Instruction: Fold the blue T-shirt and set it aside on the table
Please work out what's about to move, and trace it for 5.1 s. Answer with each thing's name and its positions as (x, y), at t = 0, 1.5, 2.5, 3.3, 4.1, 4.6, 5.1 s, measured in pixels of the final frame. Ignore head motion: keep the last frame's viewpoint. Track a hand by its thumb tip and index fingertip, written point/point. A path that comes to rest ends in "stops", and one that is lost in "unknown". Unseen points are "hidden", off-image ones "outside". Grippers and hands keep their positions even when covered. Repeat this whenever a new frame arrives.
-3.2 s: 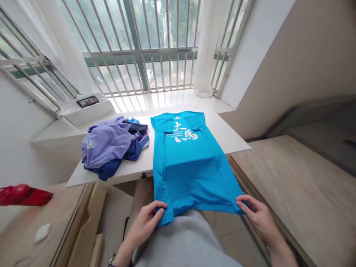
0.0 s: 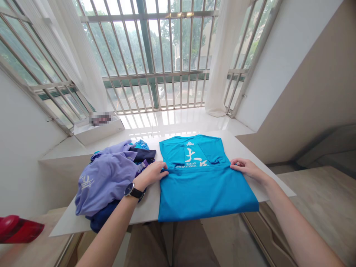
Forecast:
blue T-shirt: (200, 175) (200, 175) (198, 174) (196, 169) (195, 172) stops
left hand: (168, 173)/(169, 172) (169, 166)/(168, 168) (183, 169)/(181, 159) (180, 170)/(181, 158) (180, 166)/(177, 155) (170, 184)/(170, 172) (160, 165)/(164, 158)
right hand: (231, 166)/(231, 168) (230, 160)/(228, 162) (214, 169)/(215, 157) (211, 172)/(214, 155) (207, 169)/(208, 153) (208, 168)/(208, 158) (212, 168)/(213, 156)

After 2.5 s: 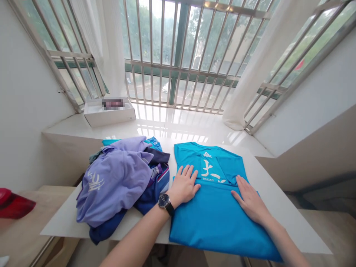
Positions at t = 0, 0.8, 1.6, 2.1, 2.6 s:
left hand: (202, 186)/(199, 172) (197, 186)/(198, 171) (196, 180)/(194, 165) (187, 203)/(187, 187) (181, 178)/(184, 170)
right hand: (233, 192)/(235, 178) (230, 196)/(238, 178) (227, 192)/(231, 174) (227, 190)/(227, 177) (232, 191)/(232, 177)

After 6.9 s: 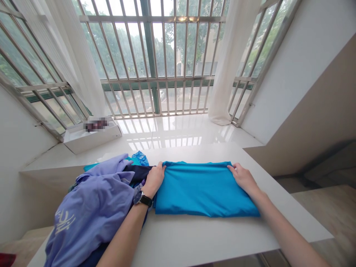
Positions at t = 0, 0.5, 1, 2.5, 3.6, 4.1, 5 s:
blue T-shirt: (202, 189) (201, 188) (198, 187) (212, 176) (210, 178) (204, 178) (210, 183)
left hand: (165, 167)/(163, 166) (165, 168)/(163, 168) (161, 182)/(162, 175) (169, 178)/(173, 179) (167, 184)/(170, 177) (180, 185)/(177, 171) (166, 162)/(165, 163)
right hand: (229, 166)/(232, 171) (228, 167)/(231, 172) (216, 185)/(217, 173) (172, 180)/(170, 183) (184, 174)/(184, 177) (210, 174)/(213, 165) (180, 164)/(179, 167)

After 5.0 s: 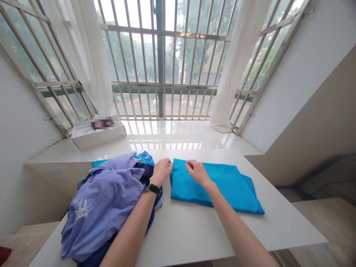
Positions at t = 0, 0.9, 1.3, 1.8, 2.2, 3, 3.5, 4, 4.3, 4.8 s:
blue T-shirt: (214, 184) (217, 185) (217, 185) (218, 186) (217, 185) (216, 185) (218, 185) (209, 181) (209, 179) (199, 190)
left hand: (172, 162)/(171, 163) (183, 155)/(184, 159) (174, 166)/(173, 162) (176, 164)/(178, 160) (183, 162)/(183, 164) (175, 165)/(174, 163) (192, 168)/(188, 160) (192, 168)/(190, 159) (195, 167)/(192, 159) (187, 176)/(187, 170)
right hand: (187, 165)/(185, 167) (184, 160)/(188, 165) (187, 158)/(188, 164) (187, 159)/(188, 164) (187, 158)/(188, 163) (183, 160)/(182, 163) (203, 155)/(200, 155) (225, 184)/(226, 175) (225, 187)/(231, 179) (208, 220)/(212, 211)

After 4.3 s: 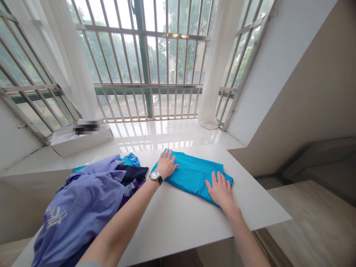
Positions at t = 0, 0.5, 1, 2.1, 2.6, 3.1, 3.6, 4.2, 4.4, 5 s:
blue T-shirt: (193, 175) (183, 186) (179, 183) (178, 188) stops
left hand: (179, 165)/(177, 157) (172, 174)/(172, 168) (199, 224)/(196, 214) (187, 210)/(187, 211) (186, 206)/(185, 206) (185, 206)/(185, 207) (186, 207)/(186, 208) (187, 211)/(196, 207) (187, 220)/(189, 222) (176, 229)/(175, 230)
right hand: (207, 181)/(214, 172) (189, 213)/(194, 204) (204, 239)/(200, 224) (203, 240)/(198, 237) (198, 223)/(196, 224) (192, 233)/(190, 229) (194, 235)/(190, 236) (196, 246)/(189, 233) (197, 238)/(189, 236) (194, 229)/(191, 226)

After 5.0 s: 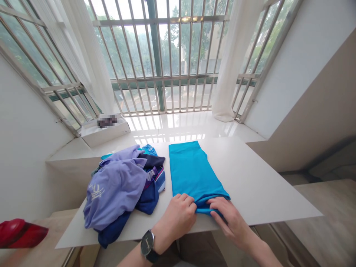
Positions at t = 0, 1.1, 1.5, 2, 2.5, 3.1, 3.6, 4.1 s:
left hand: (195, 212)/(193, 213) (197, 207)/(201, 204) (197, 210)/(200, 207) (194, 210)/(196, 210) (191, 207)/(197, 205) (188, 205)/(191, 208) (187, 216)/(189, 215) (188, 212)/(188, 215)
right hand: (212, 213)/(209, 211) (206, 200)/(205, 205) (213, 199)/(213, 202) (217, 194)/(218, 180) (206, 200)/(200, 199) (210, 202)/(204, 204) (217, 208)/(213, 211) (218, 211)/(214, 213)

